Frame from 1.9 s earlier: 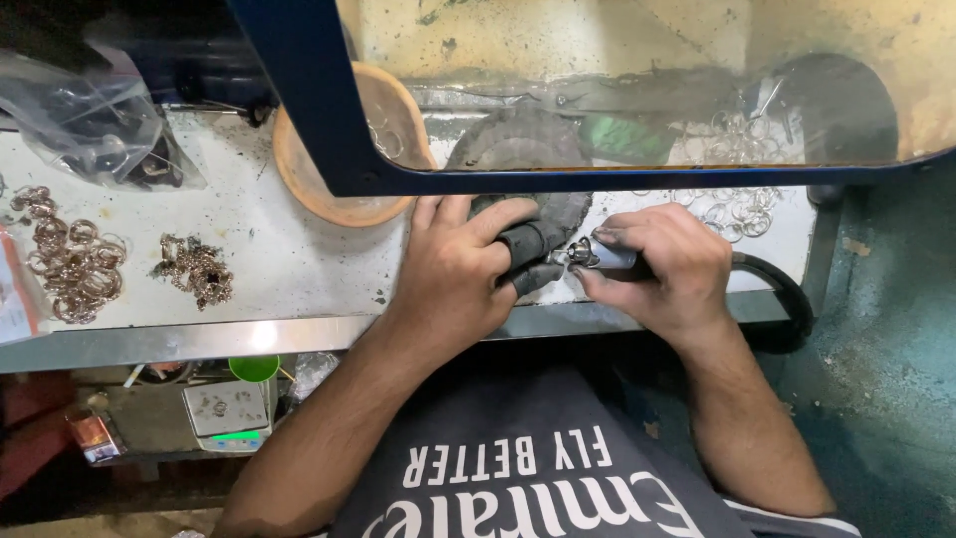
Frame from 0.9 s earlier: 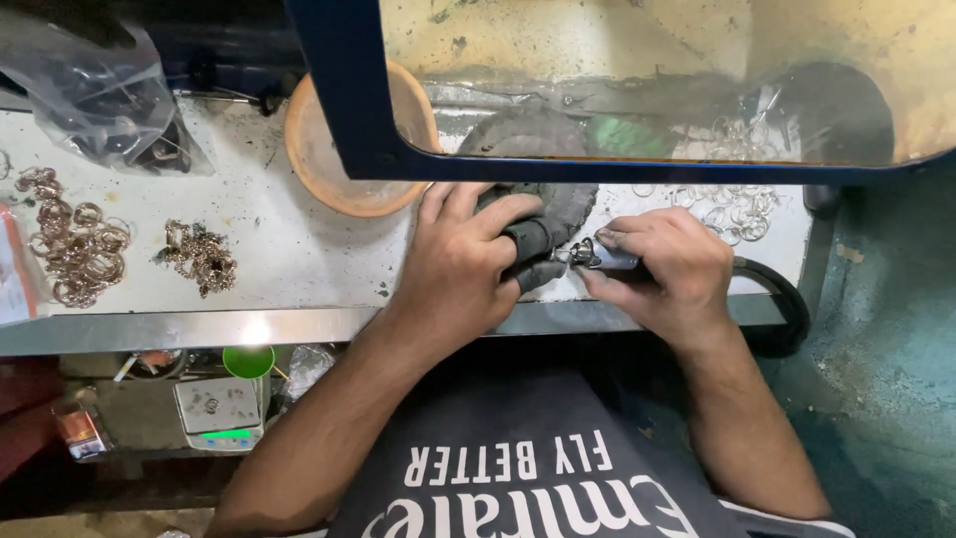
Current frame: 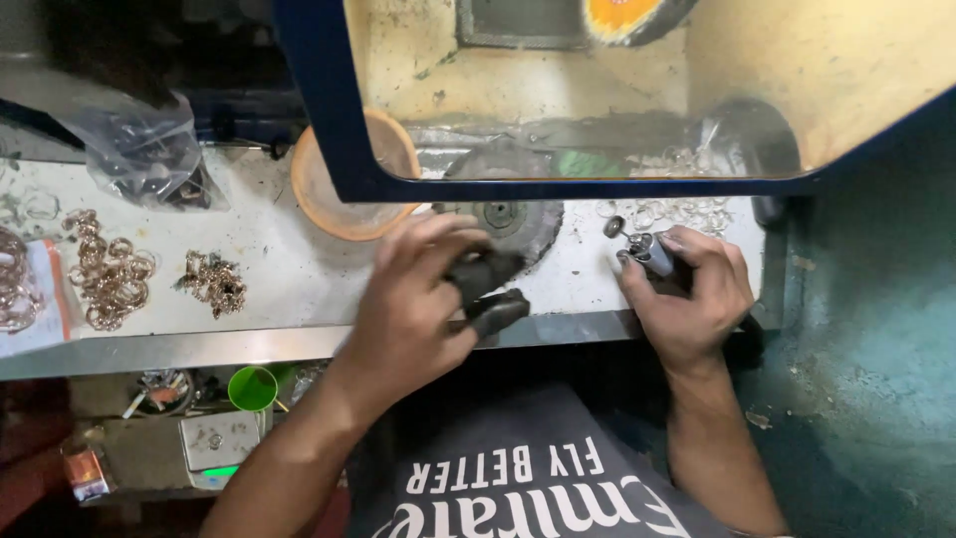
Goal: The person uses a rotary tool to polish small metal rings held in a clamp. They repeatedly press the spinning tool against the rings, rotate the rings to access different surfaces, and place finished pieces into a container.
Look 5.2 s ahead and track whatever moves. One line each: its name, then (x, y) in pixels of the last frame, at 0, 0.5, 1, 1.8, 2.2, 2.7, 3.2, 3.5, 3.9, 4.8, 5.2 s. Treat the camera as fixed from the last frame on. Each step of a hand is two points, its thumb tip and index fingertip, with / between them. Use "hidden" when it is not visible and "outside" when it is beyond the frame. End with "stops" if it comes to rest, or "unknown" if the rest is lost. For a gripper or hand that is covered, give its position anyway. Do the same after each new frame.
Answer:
rotary tool handpiece: (654, 256) (646, 214) (563, 249) (601, 220) (592, 230) (648, 218) (596, 273) (589, 268) stops
left hand: (488, 307)/(470, 291) (398, 237)/(342, 226) (491, 352)/(467, 337) (501, 268)/(505, 255) (509, 266)/(501, 253) (512, 266)/(507, 259) (498, 269)/(504, 263) (512, 265)/(507, 260) (504, 265)/(507, 263) (497, 265)/(507, 261) (491, 268)/(505, 262)
right hand: (625, 243)/(667, 246) (621, 219)/(655, 211) (529, 270)/(549, 224) (557, 261)/(610, 210) (557, 249)/(604, 212) (630, 225)/(667, 212) (569, 274)/(586, 254) (565, 268)/(586, 252) (560, 271)/(585, 253) (556, 279)/(574, 253) (560, 271)/(581, 251)

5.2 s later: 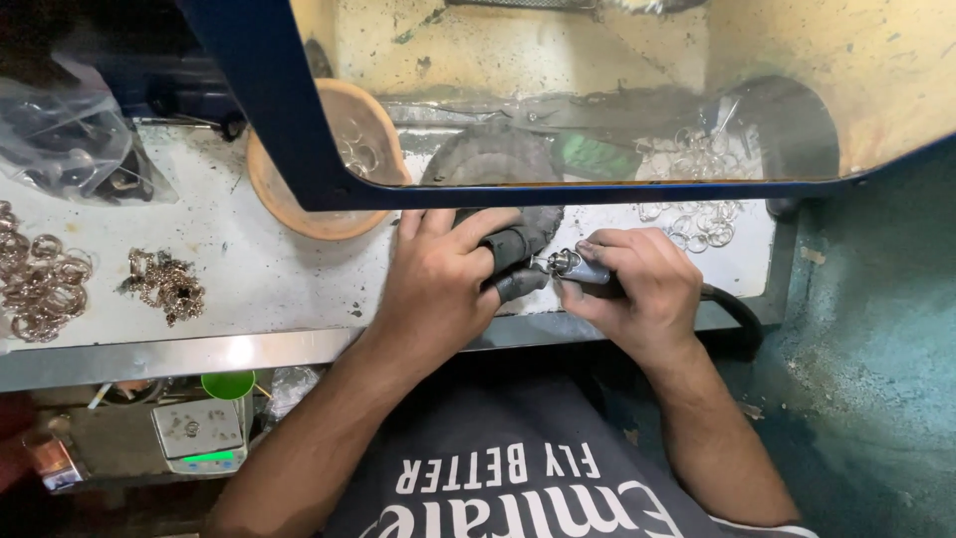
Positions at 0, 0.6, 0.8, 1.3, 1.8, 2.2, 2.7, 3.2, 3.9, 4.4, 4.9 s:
rotary tool handpiece: (589, 271) (589, 271) (594, 274) (663, 216) (613, 275) (590, 264) stops
left hand: (484, 266)/(500, 260) (498, 266)/(507, 261) (516, 265)/(511, 258) (531, 270)/(505, 258) (517, 272)/(505, 259) (526, 275)/(508, 257) (513, 273)/(503, 264) (498, 269)/(504, 262) (533, 264)/(520, 252) (495, 263)/(504, 259) (492, 269)/(499, 262)
right hand: (560, 270)/(584, 249) (558, 273)/(588, 257) (562, 275)/(590, 260) (641, 214)/(675, 194) (574, 281)/(605, 257) (556, 270)/(578, 245) stops

